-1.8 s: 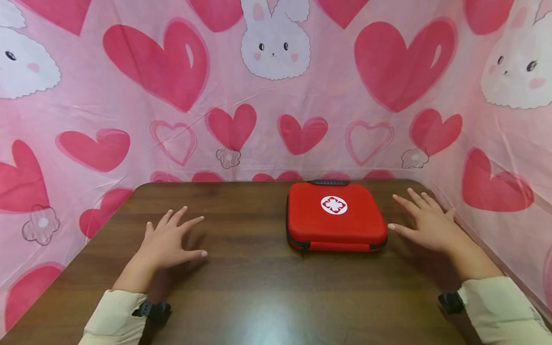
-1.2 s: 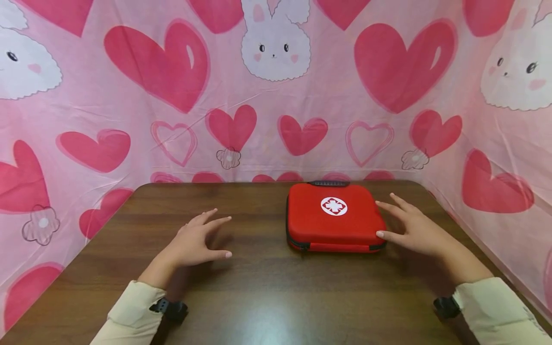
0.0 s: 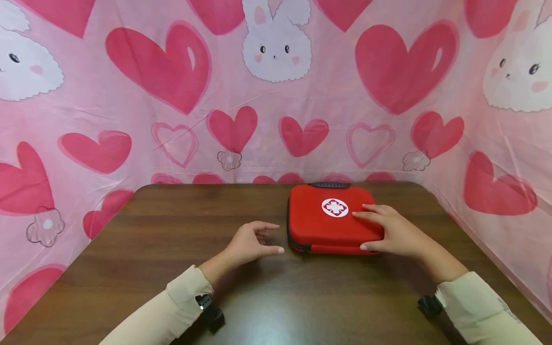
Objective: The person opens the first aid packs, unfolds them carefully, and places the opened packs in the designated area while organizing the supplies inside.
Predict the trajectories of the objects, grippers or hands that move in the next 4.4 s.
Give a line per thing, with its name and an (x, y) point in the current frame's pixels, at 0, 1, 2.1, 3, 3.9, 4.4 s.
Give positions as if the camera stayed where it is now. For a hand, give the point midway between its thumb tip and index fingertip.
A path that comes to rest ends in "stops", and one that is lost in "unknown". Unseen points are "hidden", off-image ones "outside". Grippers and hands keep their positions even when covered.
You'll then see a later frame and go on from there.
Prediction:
left hand: (281, 241) (299, 253) (301, 250) (280, 232) (292, 244) (294, 253)
right hand: (359, 233) (360, 230) (360, 228) (361, 230) (365, 220) (360, 220)

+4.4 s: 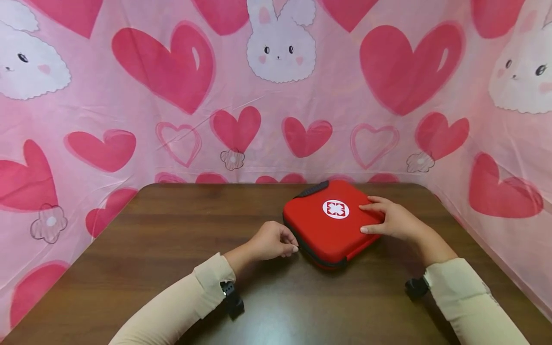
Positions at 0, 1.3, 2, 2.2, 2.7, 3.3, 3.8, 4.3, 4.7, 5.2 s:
red first aid case: (335, 221) (328, 219) (334, 224) (333, 224) (333, 224) (327, 231) (324, 224) (320, 226) stops
left hand: (296, 253) (275, 227) (285, 252) (284, 249) (281, 234) (273, 219) (271, 226) (270, 241) (274, 248) (262, 239)
right hand: (363, 221) (365, 212) (361, 217) (360, 218) (359, 218) (352, 217) (358, 211) (358, 220) (354, 215) (354, 214)

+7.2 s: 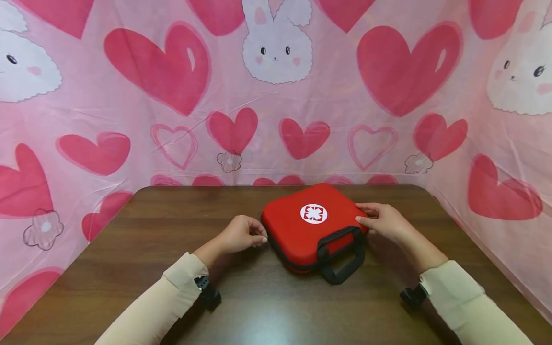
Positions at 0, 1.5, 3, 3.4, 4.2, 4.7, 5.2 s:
left hand: (265, 243) (255, 215) (264, 245) (263, 249) (269, 242) (271, 245) (272, 235)

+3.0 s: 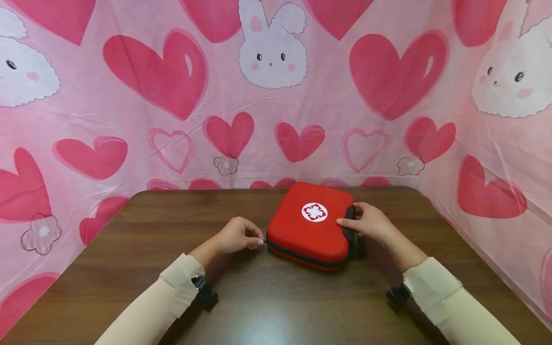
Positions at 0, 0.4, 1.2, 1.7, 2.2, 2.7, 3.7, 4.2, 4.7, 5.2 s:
left hand: (261, 245) (260, 250) (266, 243) (268, 246) (269, 236) (290, 234) (331, 250) (332, 252) (330, 251) (319, 249)
right hand: (347, 214) (344, 215) (342, 211) (344, 208) (358, 214) (364, 225) (365, 230) (363, 232) stops

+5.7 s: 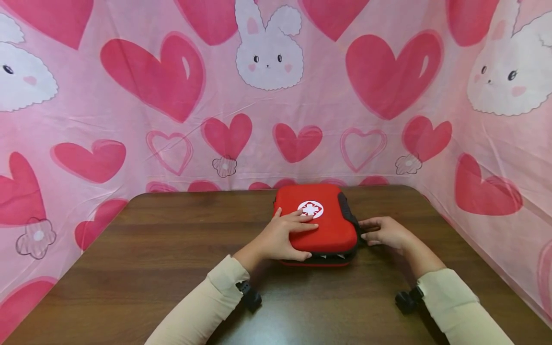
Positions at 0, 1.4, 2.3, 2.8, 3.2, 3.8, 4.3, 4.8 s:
red first aid case: (313, 224) (312, 219) (306, 219) (298, 220) (289, 218) (277, 222) (277, 226) (280, 227)
left hand: (315, 243) (322, 229) (293, 214) (278, 207) (257, 202) (219, 212) (196, 222) (198, 238)
right hand: (361, 233) (345, 197) (345, 224) (348, 229) (347, 231) (347, 231) (352, 228) (356, 229)

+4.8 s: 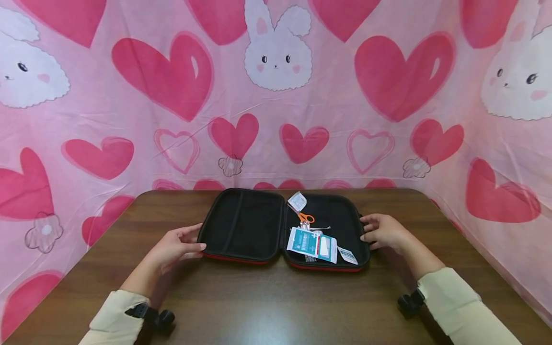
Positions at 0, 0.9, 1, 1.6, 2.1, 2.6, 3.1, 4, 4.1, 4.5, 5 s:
teal and white packet: (312, 244) (312, 244) (312, 244) (312, 244) (312, 244) (312, 244) (307, 239) (265, 224) (260, 222) (241, 211) (224, 206)
left hand: (203, 237) (212, 233) (219, 230) (263, 231) (286, 230) (296, 234) (293, 233) (247, 216) (240, 213) (221, 204) (204, 198)

